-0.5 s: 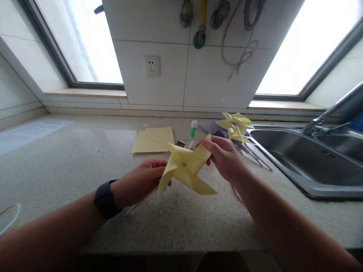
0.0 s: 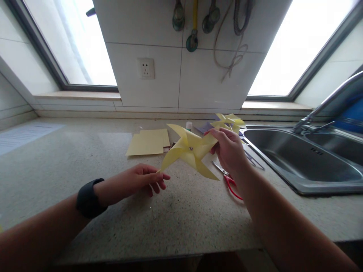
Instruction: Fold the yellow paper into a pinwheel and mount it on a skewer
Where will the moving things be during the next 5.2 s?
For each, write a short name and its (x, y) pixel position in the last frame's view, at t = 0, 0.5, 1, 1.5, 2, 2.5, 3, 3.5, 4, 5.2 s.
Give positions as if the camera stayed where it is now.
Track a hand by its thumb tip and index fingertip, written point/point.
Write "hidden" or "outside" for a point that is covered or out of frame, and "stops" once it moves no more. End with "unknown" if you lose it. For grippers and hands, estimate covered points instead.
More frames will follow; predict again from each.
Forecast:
yellow paper pinwheel on a skewer: (191, 149) (192, 144) (170, 133) (159, 116) (183, 111) (177, 106) (178, 106) (175, 109) (173, 109) (178, 110)
left hand: (166, 174)/(170, 180) (167, 179)/(174, 180) (168, 176)/(174, 175) (171, 157)/(175, 156) (184, 145)/(189, 145) (183, 164)/(185, 166) (180, 163)/(183, 166) stops
right hand: (211, 130)/(206, 136) (214, 129)/(208, 132) (211, 129)/(205, 133) (177, 165)/(176, 167) (179, 156)/(180, 161) (186, 154)/(189, 157) (188, 154)/(192, 157) (189, 155)/(191, 157) (190, 154)/(191, 156) (194, 151)/(195, 153)

